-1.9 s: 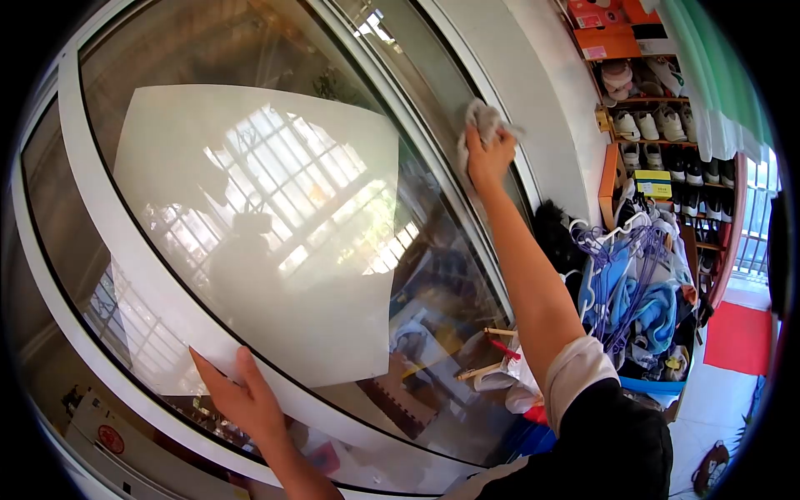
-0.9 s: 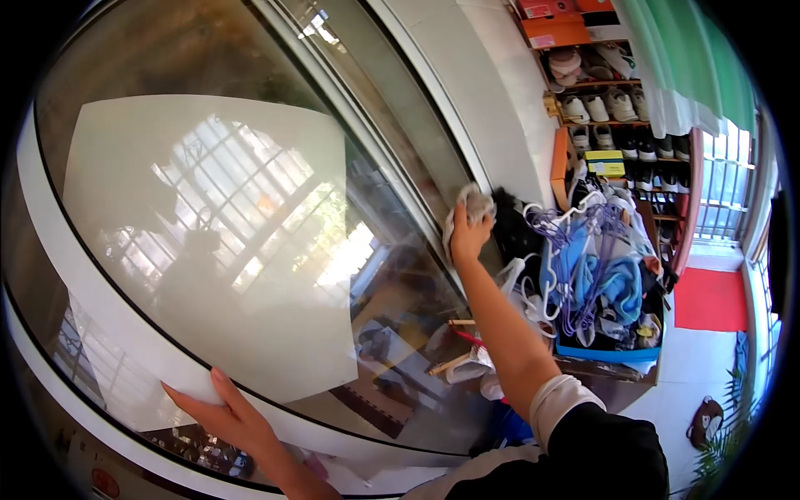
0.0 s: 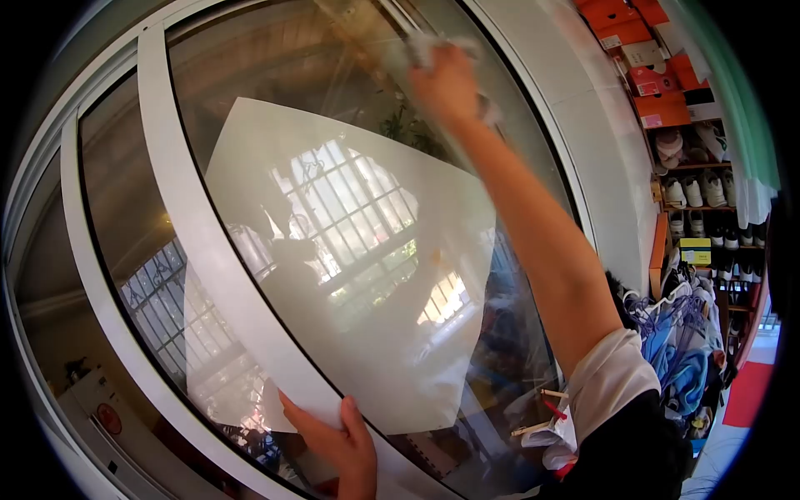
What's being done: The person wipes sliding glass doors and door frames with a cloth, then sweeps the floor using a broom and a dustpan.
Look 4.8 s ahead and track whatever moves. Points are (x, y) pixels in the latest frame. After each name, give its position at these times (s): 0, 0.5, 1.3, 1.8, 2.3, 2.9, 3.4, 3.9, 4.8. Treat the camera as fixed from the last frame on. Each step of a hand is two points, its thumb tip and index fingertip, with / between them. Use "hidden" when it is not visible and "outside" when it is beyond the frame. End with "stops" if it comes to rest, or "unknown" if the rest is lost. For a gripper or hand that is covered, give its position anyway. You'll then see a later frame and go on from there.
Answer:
grey cleaning cloth: (438, 56) (464, 48) (128, 163) (125, 118) (264, 361) (278, 387) (460, 485) (436, 445) outside
left hand: (342, 403)/(284, 388) (348, 408)/(287, 392) (350, 406)/(285, 390) (349, 404)/(281, 388) (316, 447)/(291, 414) (228, 466)/(233, 448) (236, 470)/(239, 452) (238, 467)/(244, 453) (238, 469)/(253, 454)
right hand: (412, 69)/(428, 55) (450, 63)/(462, 56) (143, 175)/(119, 157) (119, 120)/(134, 90) (300, 378)/(247, 354) (293, 376)/(271, 362) (451, 497)/(461, 480) (428, 457)/(439, 440) outside

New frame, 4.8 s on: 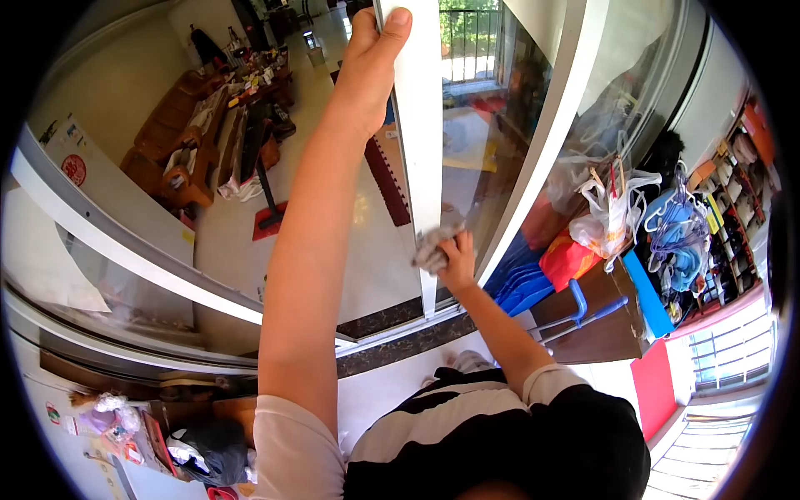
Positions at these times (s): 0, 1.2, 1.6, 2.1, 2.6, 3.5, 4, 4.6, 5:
grey cleaning cloth: (436, 246) (431, 213) (423, 174) outside hidden (413, 84) (204, 309) (254, 321) (183, 283)
left hand: (405, 10)/(412, 14) (393, 15)/(411, 22) (379, 16)/(424, 24) (340, 7)/(426, 26) (331, 15)/(426, 26) (333, 120)/(357, 90) (195, 325)/(207, 295) (268, 318)/(248, 314) (200, 286)/(175, 285)
right hand: (435, 258)/(437, 243) (417, 218)/(435, 207) (414, 183)/(431, 166) outside unknown

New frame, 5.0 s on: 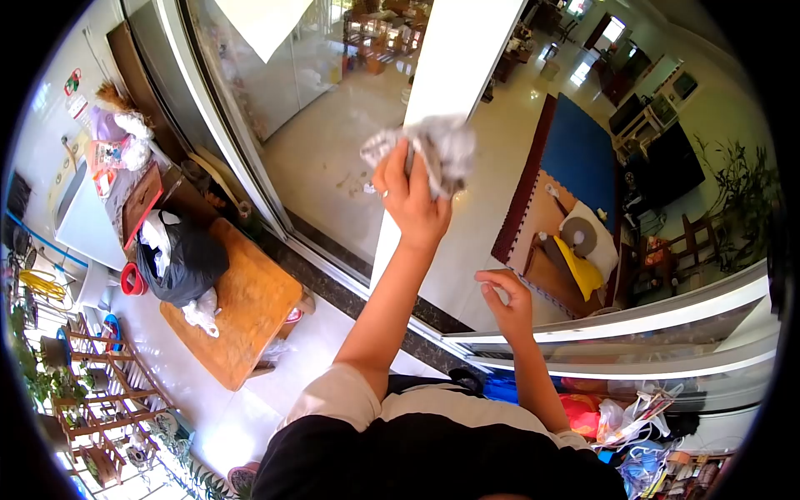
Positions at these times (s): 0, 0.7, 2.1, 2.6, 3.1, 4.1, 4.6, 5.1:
grey cleaning cloth: (428, 152) (403, 206) (445, 303) (606, 303) (572, 314) (600, 302) (613, 315) (699, 326)
left hand: (436, 176)/(423, 146) (415, 226)/(412, 205) (459, 284)/(459, 296) (599, 310)/(595, 315) (579, 316)/(570, 323) (599, 298)/(592, 309) (614, 312)/(606, 322) (696, 317)/(698, 332)
right hand: (485, 284)/(481, 274) (464, 237)/(457, 228) (490, 324)/(488, 315) (551, 380)/(556, 371) (539, 349)/(540, 343) (555, 282)/(559, 284) (476, 310)/(467, 318) (489, 283)/(473, 279)

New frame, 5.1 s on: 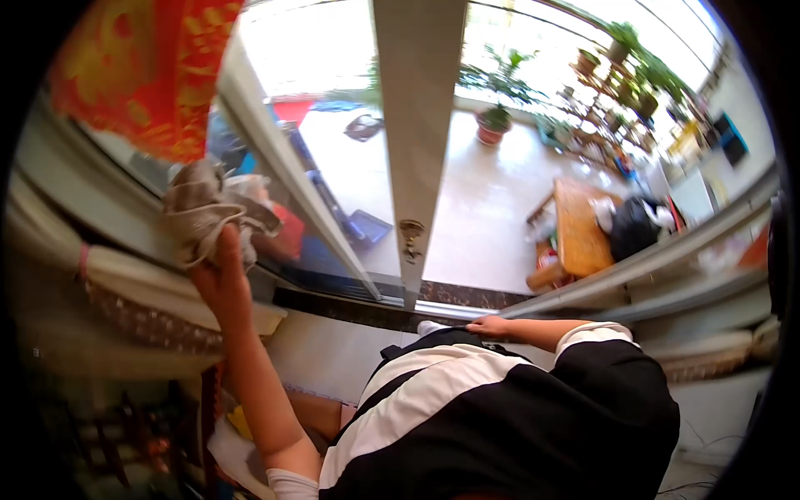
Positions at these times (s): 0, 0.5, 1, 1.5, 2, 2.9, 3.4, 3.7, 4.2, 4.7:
grey cleaning cloth: (212, 212) (328, 203) (367, 164) (405, 249) (393, 349) (376, 438) (393, 419) (429, 386) (523, 328) (528, 307)
left hand: (224, 231)/(211, 208) (353, 217)/(331, 187) (426, 191)/(381, 149) (411, 259)/(392, 235) (403, 351)/(395, 342) (380, 435)/(376, 430) (401, 419)/(396, 412) (438, 385)/(428, 376) (520, 318)/(520, 311) (524, 291)/(524, 292)
right hand: (464, 326)/(470, 332) (505, 434)/(489, 440) (524, 436)/(512, 440) (546, 377)/(542, 369) (414, 297)/(394, 291) (451, 263)/(455, 262) (555, 284)/(555, 281) (596, 290)/(596, 290) (613, 297)/(615, 295) (608, 295)/(611, 294)

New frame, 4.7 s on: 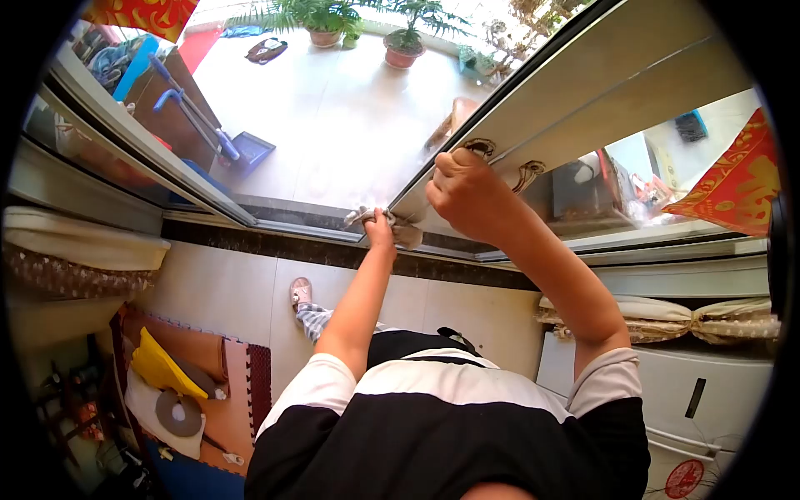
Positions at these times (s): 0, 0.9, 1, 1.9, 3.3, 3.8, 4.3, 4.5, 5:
grey cleaning cloth: (382, 225) (394, 224) (390, 267) (393, 202) (308, 91) (100, 23) hidden hidden hidden
left hand: (375, 205)/(380, 208) (398, 226)/(389, 217) (394, 251)/(388, 248) (405, 198)/(408, 194) (340, 85)/(271, 85) unknown
right hand: (449, 198)/(453, 196) (450, 200)/(454, 198) (448, 198)/(454, 198) (437, 194)/(447, 199) (504, 270)/(503, 268) (464, 308)/(461, 306) (342, 300)/(336, 298) (328, 307)/(323, 305) (324, 295)/(317, 288)

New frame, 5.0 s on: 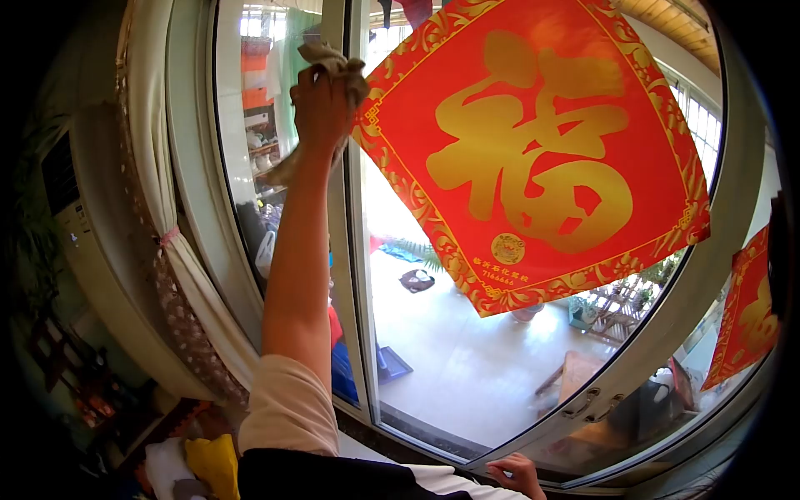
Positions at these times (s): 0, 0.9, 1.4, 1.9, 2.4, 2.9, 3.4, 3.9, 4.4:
grey cleaning cloth: (330, 77) (334, 215) (340, 270) (344, 276) (351, 347) (344, 304) (351, 335) (379, 382) (385, 368)
left hand: (348, 86)/(338, 78) (349, 224)/(344, 209) (358, 277)/(352, 266) (359, 276)/(344, 263) (361, 350)/(353, 346) (351, 305)/(338, 298) (360, 331)/(340, 328) (371, 367)/(374, 366) (389, 368)/(377, 356)
right hand: (492, 470)/(490, 464) (436, 473)/(434, 470) (440, 476)/(438, 472) (437, 472)/(434, 469) (436, 477)/(433, 475) (440, 487)/(436, 483) (435, 481)/(432, 478) (431, 488)/(428, 485) (410, 489)/(407, 486)

